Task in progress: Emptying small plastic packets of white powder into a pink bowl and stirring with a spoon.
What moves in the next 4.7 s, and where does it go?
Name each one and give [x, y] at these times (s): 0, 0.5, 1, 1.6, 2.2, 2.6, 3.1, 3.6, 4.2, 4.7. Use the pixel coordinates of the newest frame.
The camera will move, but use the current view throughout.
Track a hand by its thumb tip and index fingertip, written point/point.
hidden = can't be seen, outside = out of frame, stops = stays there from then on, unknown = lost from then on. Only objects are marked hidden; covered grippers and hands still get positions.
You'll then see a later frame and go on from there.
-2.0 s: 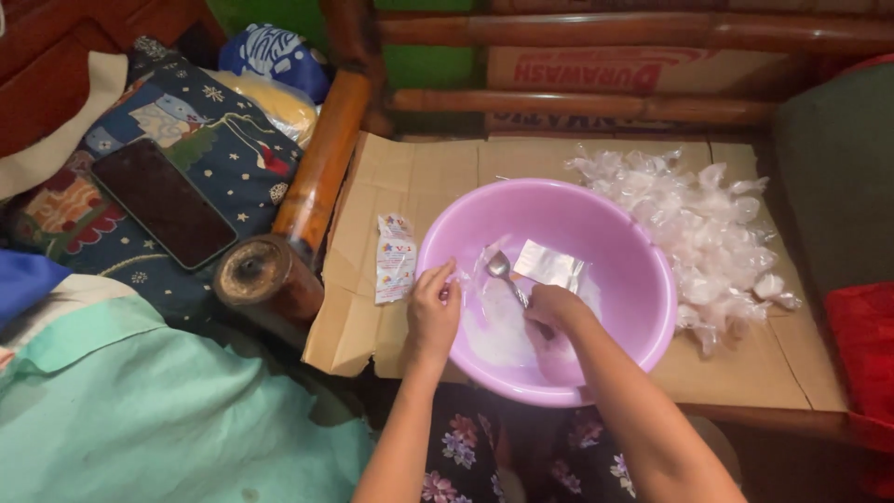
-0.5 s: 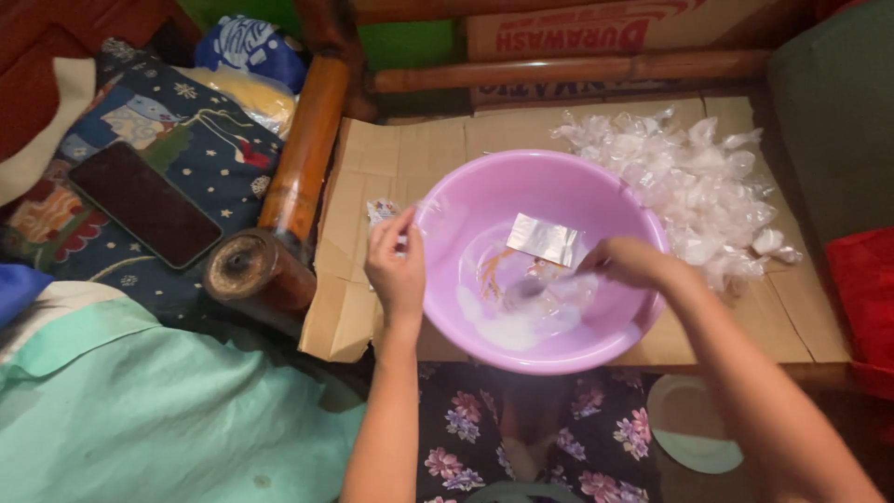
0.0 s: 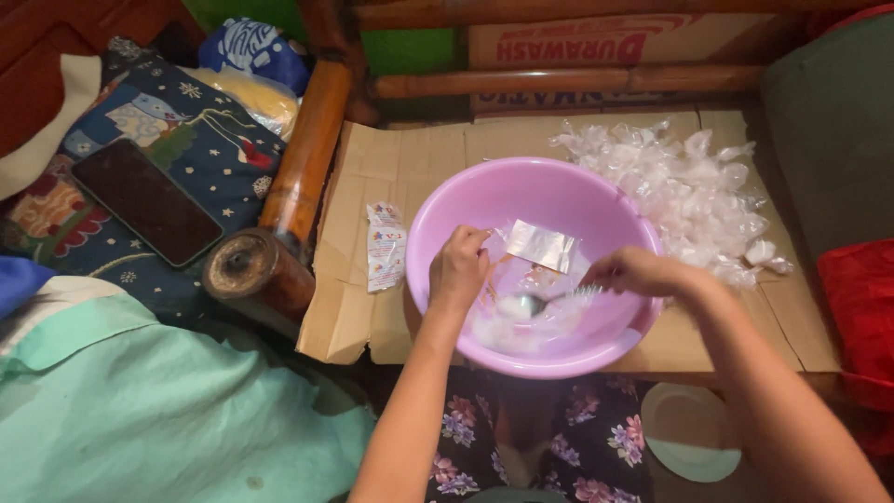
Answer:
metal spoon: [549, 299] [570, 244] [537, 224] [503, 271] [563, 274] [511, 236] [551, 264] [480, 257] [464, 250] [464, 250]
small clear plastic bag: [493, 251] [520, 264] [513, 259] [461, 244] [480, 272] [513, 264] [509, 236] [517, 302] [508, 316] [507, 315]
left hand: [483, 254]/[489, 238] [504, 258]/[514, 241] [498, 258]/[498, 229] [456, 254]/[446, 214] [472, 275]/[469, 240] [510, 263]/[506, 226] [511, 243]/[503, 196] [459, 240]/[439, 216] [172, 164]/[82, 150] [163, 167]/[98, 128]
right hand: [597, 285]/[584, 282] [603, 238]/[600, 232] [574, 217]/[567, 223] [536, 275]/[529, 268] [629, 258]/[601, 256] [551, 225]/[546, 236] [591, 263]/[588, 257] [517, 304]/[514, 292] [523, 333]/[519, 331] [520, 336]/[518, 333]

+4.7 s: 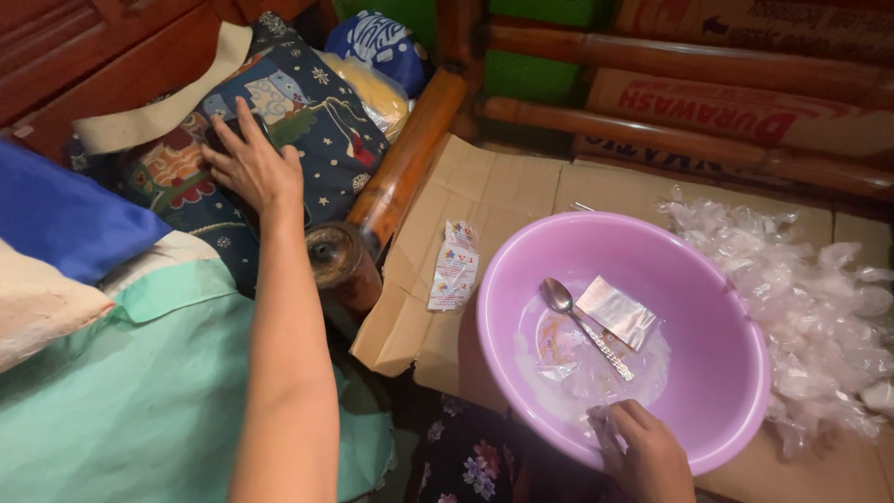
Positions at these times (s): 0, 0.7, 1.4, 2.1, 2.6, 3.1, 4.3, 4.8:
metal spoon: [581, 323] [581, 323] [581, 323] [581, 323] [586, 327] [591, 320] [614, 380] [678, 316]
small clear plastic bag: [584, 394] [613, 395] [624, 396] [637, 367] [549, 296] [539, 298] [563, 301] [617, 324]
left hand: [281, 148]/[238, 101] [618, 409]/[630, 363] [628, 383]/[637, 374] [616, 366]/[624, 368] [546, 287]/[554, 259] [527, 299]/[524, 269] [546, 307]/[559, 274] [610, 327]/[624, 286]
right hand: [594, 422]/[592, 417] [626, 405]/[625, 399] [630, 397]/[625, 369] [659, 343]/[653, 322] [619, 353]/[625, 348] [631, 356]/[623, 346] [688, 373]/[664, 385] [743, 327]/[755, 328]

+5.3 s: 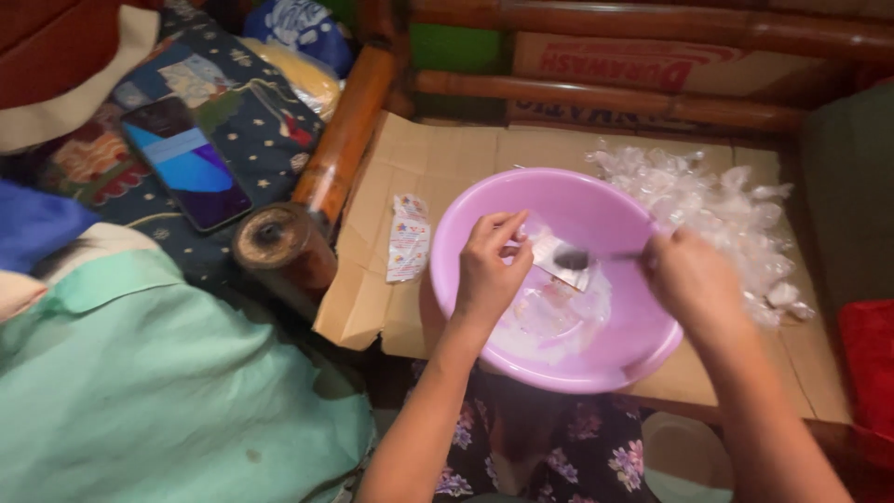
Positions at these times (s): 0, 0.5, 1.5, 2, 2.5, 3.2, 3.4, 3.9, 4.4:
metal spoon: [595, 258] [515, 289] stops
small clear plastic bag: [538, 243] [555, 277] [570, 287] [541, 286] [568, 288] [554, 301] [585, 289] hidden hidden
left hand: [523, 243]/[528, 213] [556, 285]/[554, 250] [572, 307]/[577, 293] [534, 268]/[534, 257] [562, 286]/[565, 270] [558, 312]/[558, 263] [559, 322]/[555, 269] [548, 335]/[547, 321] [546, 334]/[543, 323]
right hand: [643, 262]/[654, 259] [540, 296]/[542, 254] [578, 285]/[573, 273] [528, 305]/[538, 276] [566, 279]/[568, 268] [558, 305]/[557, 296] [616, 274]/[611, 264] [613, 281]/[613, 259] [576, 327]/[574, 316]

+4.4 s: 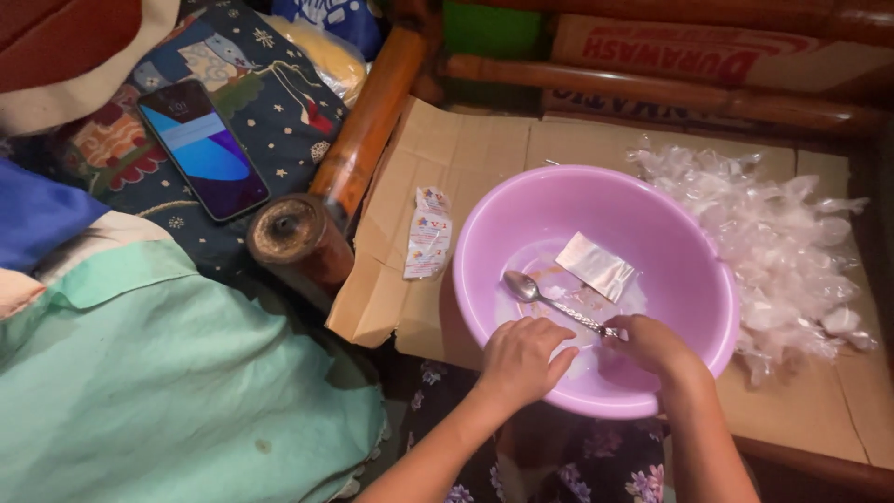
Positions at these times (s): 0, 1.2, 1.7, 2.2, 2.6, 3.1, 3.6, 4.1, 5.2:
small clear plastic bag: hidden hidden hidden hidden hidden [588, 292] [586, 284] [607, 289] [524, 253]
left hand: [574, 352]/[571, 338] [585, 472]/[574, 399] [545, 420]/[563, 412] [539, 423]/[560, 412] [552, 409]/[561, 394] [569, 408]/[567, 388] [575, 428]/[567, 394] [618, 276]/[613, 259] [419, 250]/[426, 257]
right hand: [605, 340]/[603, 327] [615, 358]/[612, 327] [610, 366]/[612, 329] [608, 365]/[610, 326] [601, 358]/[592, 333] [612, 310]/[599, 286] [608, 262]/[610, 266] [615, 235]/[619, 264] [605, 253]/[608, 257]

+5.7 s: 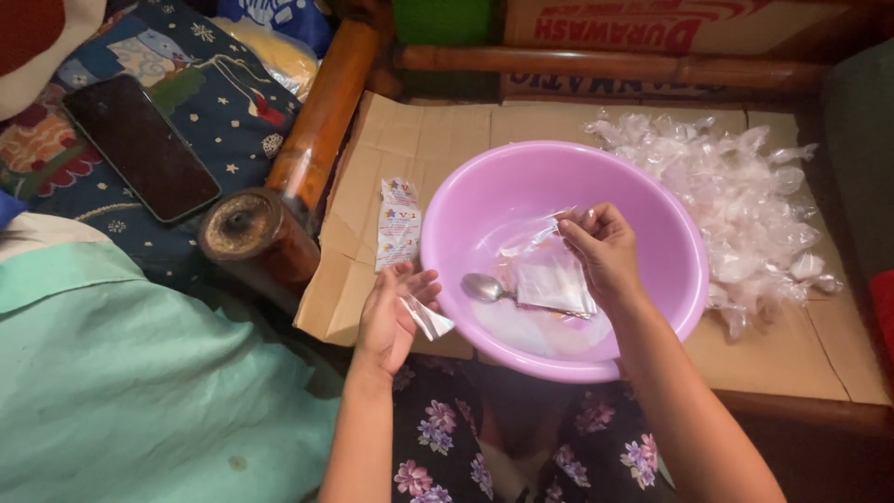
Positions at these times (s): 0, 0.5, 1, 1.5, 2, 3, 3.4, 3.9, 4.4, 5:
small clear plastic bag: [500, 265] [556, 227] [514, 251] [517, 274] [512, 273] [515, 274] [509, 274] [505, 269] stops
left hand: [384, 268]/[408, 266] [411, 298]/[404, 284] [407, 268]/[415, 266] [505, 267]/[507, 242] [511, 260]/[508, 267] [500, 248]/[500, 281] [506, 268]/[506, 251] [498, 279]/[487, 246] [490, 258]/[487, 258] [440, 249]/[469, 238]
right hand: [560, 222]/[588, 225] [581, 210]/[579, 208] [608, 214]/[612, 213] [490, 291]/[490, 260] [512, 286]/[517, 269] [531, 269]/[528, 267] [519, 263]/[518, 260] stops

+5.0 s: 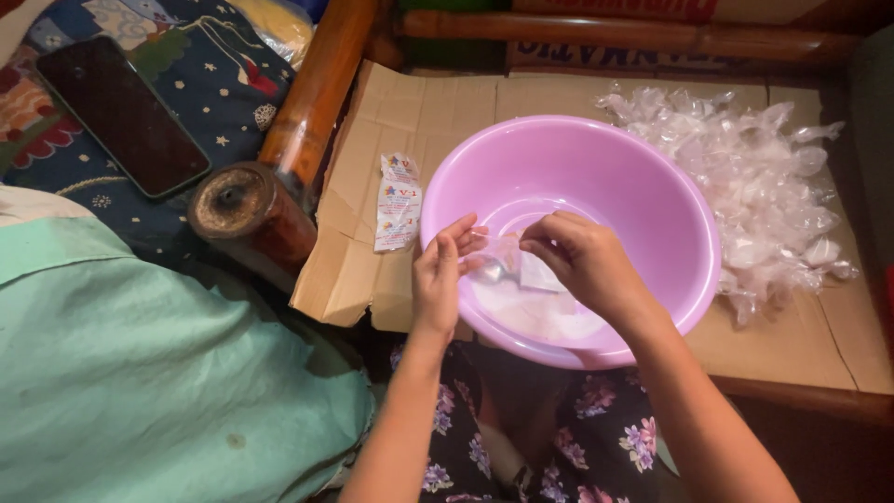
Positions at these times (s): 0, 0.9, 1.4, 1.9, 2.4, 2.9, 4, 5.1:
small clear plastic bag: [503, 253] [517, 273] [492, 248] [506, 254] [515, 267] [529, 269] [533, 269] [509, 260]
left hand: [441, 231]/[471, 219] [509, 257]/[499, 254] [502, 249]/[481, 239] [503, 244]/[498, 237] [494, 250]/[497, 256] [530, 259]/[521, 263] [525, 265]/[524, 263] [528, 277]/[512, 291]
right hand: [523, 244]/[524, 241] [512, 249]/[516, 247] [506, 257]/[505, 251] [517, 257]/[516, 254] [535, 253]/[536, 254] [543, 252]/[529, 271] [542, 261]/[543, 267] [540, 274]/[521, 248]

